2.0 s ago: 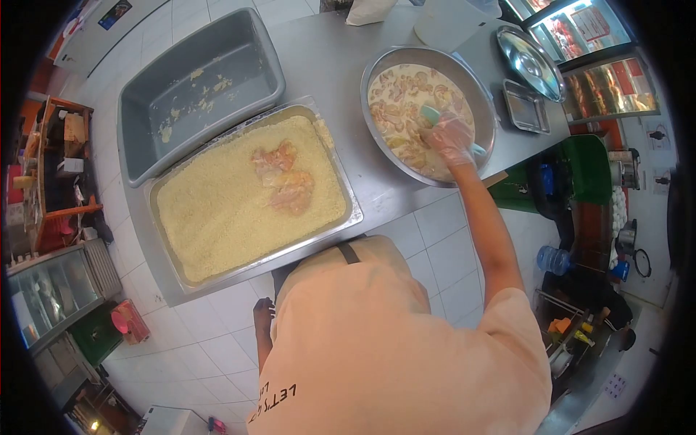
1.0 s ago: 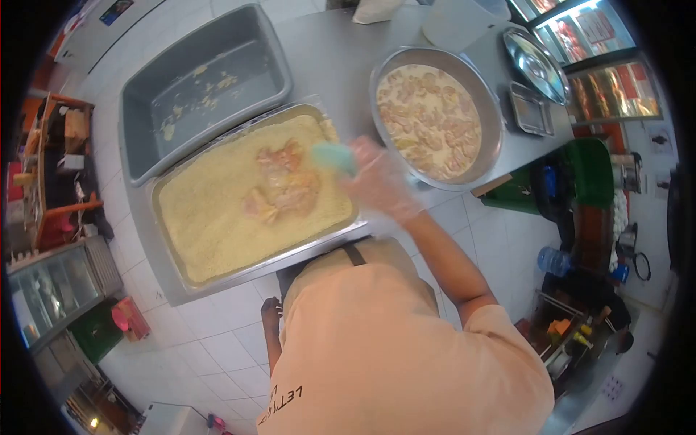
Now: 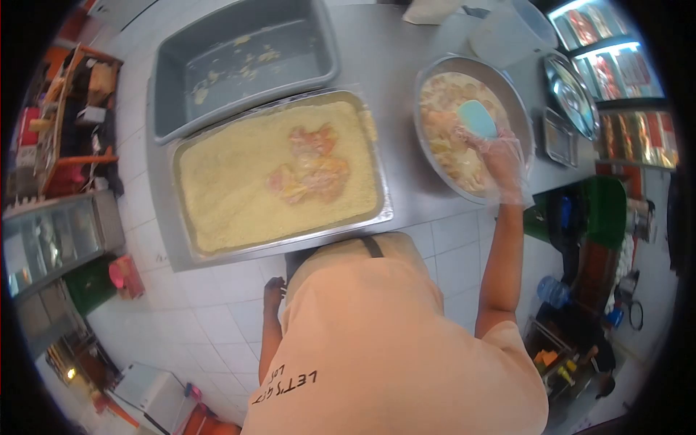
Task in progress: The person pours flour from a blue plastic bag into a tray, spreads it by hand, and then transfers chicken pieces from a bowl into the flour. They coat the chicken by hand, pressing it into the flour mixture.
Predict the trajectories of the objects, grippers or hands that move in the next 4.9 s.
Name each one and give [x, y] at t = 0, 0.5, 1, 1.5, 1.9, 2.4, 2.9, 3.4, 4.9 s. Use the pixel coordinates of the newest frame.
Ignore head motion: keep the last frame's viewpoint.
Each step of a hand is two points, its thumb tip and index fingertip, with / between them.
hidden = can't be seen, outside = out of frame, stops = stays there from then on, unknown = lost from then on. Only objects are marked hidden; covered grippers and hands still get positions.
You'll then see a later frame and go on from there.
teal plastic spoon: [480, 123] [446, 120] [511, 147] [525, 137] [453, 127] [471, 129] [464, 157] [457, 149] [472, 126]
clear plastic glove: [503, 162] [471, 163] [516, 167] [535, 165] [479, 173] [486, 170] [481, 178] [480, 169] [492, 156]
raw chicken piece: [442, 123] [273, 153] stops
raw chicken piece: hidden hidden hidden [496, 137] [428, 132] [273, 210] stops
raw chicken piece: hidden hidden hidden hidden hidden hidden [433, 149] [443, 161] [248, 185]
right hand: [462, 145]/[473, 133] [446, 132]/[453, 124] [501, 146]/[515, 145] [512, 142]/[523, 145] [436, 148]/[446, 133] [452, 142]/[472, 132] [458, 163]/[467, 161] [453, 159]/[462, 150] [471, 136]/[486, 129]

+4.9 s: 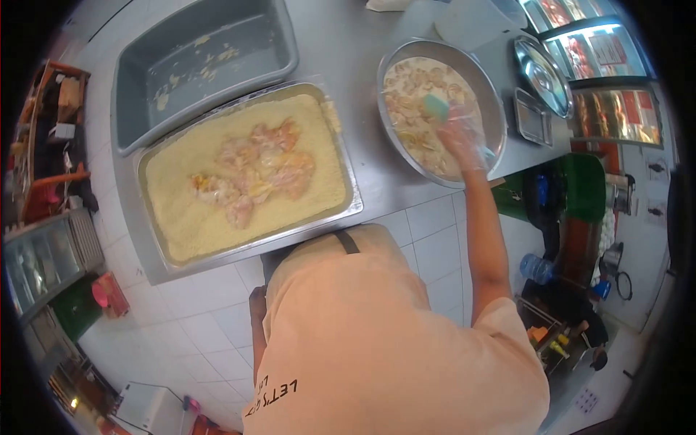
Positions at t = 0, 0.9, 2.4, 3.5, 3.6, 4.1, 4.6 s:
teal plastic spoon: [439, 110] [471, 105] [430, 118] [435, 109] [456, 103] [227, 130] [398, 79]
clear plastic glove: [462, 138] [496, 142] [442, 142] [467, 134] [488, 133] [289, 149] [431, 129]
raw chicken piece: hidden [432, 112] [205, 223] stops
raw chicken piece: hidden hidden hidden [416, 119] [430, 112] [232, 120] [194, 202]
left hand: [265, 290]/[265, 288] [256, 288]/[259, 290] [251, 278]/[255, 282] [256, 285]/[262, 289] [258, 287]/[263, 291] [257, 285]/[264, 287] [283, 305]/[284, 305]
right hand: [439, 120]/[454, 112] [453, 129]/[457, 118] [424, 124]/[431, 119] [428, 127]/[441, 127] [446, 121]/[457, 121] [239, 147]/[254, 116] [398, 97]/[410, 78]

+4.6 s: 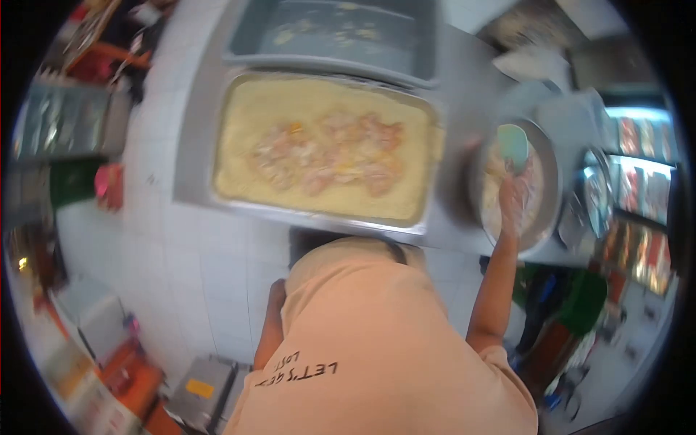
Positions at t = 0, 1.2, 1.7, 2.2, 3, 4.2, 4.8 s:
teal plastic spoon: [513, 149] [559, 190] [362, 103] [524, 204] [524, 215] stops
clear plastic glove: [514, 199] [562, 227] [406, 141] [521, 233] [432, 156] [474, 212] [465, 244]
raw chicken piece: hidden [541, 179] [319, 99] [285, 113] stops
left hand: [289, 282]/[287, 282] [283, 252]/[285, 255] [280, 267]/[284, 271] [280, 277]/[286, 278] [230, 265]/[234, 271] [218, 247]/[218, 257] [419, 265]/[430, 254]
right hand: [504, 162]/[518, 151] [547, 199]/[556, 194] [374, 123]/[390, 95] [518, 203]/[534, 199] [418, 138]/[422, 123] [533, 214]/[504, 211] [501, 216]/[491, 194]

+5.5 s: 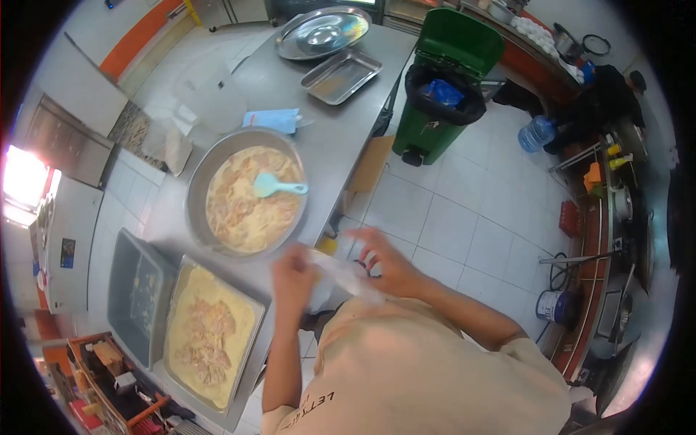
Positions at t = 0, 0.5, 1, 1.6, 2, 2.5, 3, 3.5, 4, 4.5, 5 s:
blue plastic glove packet: [271, 120] [271, 120] [271, 120] [271, 119] [265, 106] [251, 80] [274, 74] [247, 76] [248, 83] [276, 78] [257, 77]
clear plastic glove: [346, 275] [457, 96] hidden hidden hidden hidden hidden hidden hidden hidden hidden
clear plastic glove: hidden hidden hidden [298, 119] [268, 92] [255, 56] [242, 50] [234, 55] [235, 47] [250, 36] [272, 56]
left hand: [305, 266]/[301, 262] [326, 321]/[320, 318] [327, 379]/[327, 374] [354, 389]/[356, 388] [356, 379]/[358, 377] [352, 373]/[353, 372] [349, 368]/[351, 366] [345, 369]/[347, 368] stops
right hand: [366, 268]/[357, 236] [460, 101]/[457, 104] [400, 190]/[399, 189] [295, 118]/[299, 119] [254, 81]/[269, 85] [246, 51]/[259, 52] [238, 30]/[252, 30] [234, 31]/[244, 34] [237, 4]/[246, 10] [228, 13]/[247, 14] [220, 24]/[241, 19]

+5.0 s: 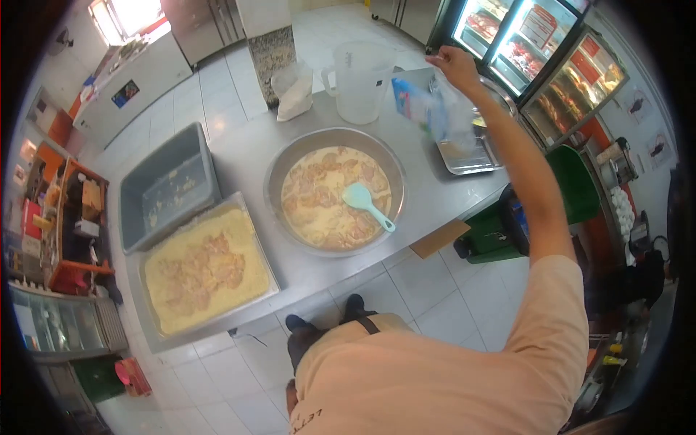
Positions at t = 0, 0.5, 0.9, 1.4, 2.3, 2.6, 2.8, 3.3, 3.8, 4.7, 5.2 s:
blue plastic glove packet: [413, 102] [406, 125] [420, 193] stops
clear plastic glove: [451, 107] [436, 57] [426, 74] [295, 283] [192, 325] [175, 317] [171, 316] [180, 325] [188, 332] [183, 320] [145, 355]
left hand: [296, 377]/[300, 379] [298, 375]/[302, 377] [271, 352]/[279, 353] [262, 295]/[259, 287] [186, 332]/[185, 318] [157, 310]/[171, 319] [149, 310]/[164, 317] [186, 342]/[183, 343] [186, 335]/[192, 336] [170, 321]/[173, 322] [135, 338]/[142, 341]
right hand: [434, 44]/[449, 54] [446, 22]/[454, 27] [392, 117]/[393, 105] [299, 372]/[273, 357] [180, 318]/[189, 301] [182, 332]/[192, 313] [180, 334]/[186, 324] [171, 328]/[176, 327] [180, 337]/[181, 327] [190, 331]/[191, 324] [133, 344]/[140, 340]

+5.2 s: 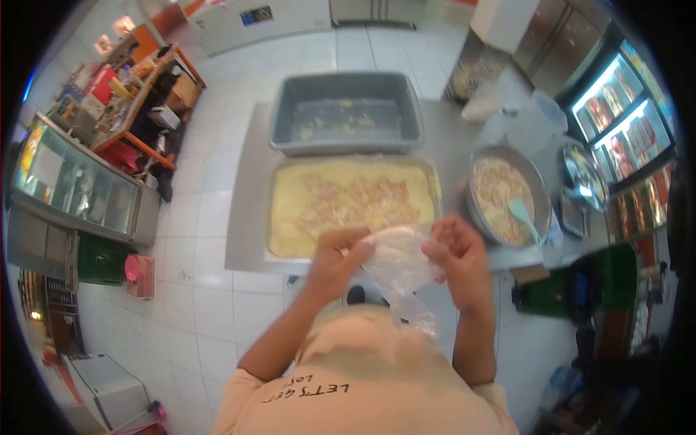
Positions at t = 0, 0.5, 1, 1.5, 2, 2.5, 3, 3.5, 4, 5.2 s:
clear plastic glove: [400, 270] [423, 232] [443, 227] [439, 240] [428, 258] [457, 240] [454, 241] [494, 237] [499, 227] [443, 191]
left hand: [369, 244]/[368, 251] [422, 278]/[415, 278] [453, 304]/[450, 300] [438, 282]/[431, 280] [450, 305]/[440, 298] [437, 283]/[434, 279] [441, 305]/[437, 299] [450, 273]/[453, 269] [473, 285]/[465, 277] [421, 273]/[413, 275]
right hand: [425, 248]/[438, 245] [488, 273]/[500, 269] [489, 232]/[435, 207] [439, 260]/[435, 241] [418, 267]/[423, 252] [492, 232]/[455, 211] [502, 231]/[463, 193] [548, 242]/[524, 183] [485, 195]/[514, 174] [429, 175]/[420, 173]

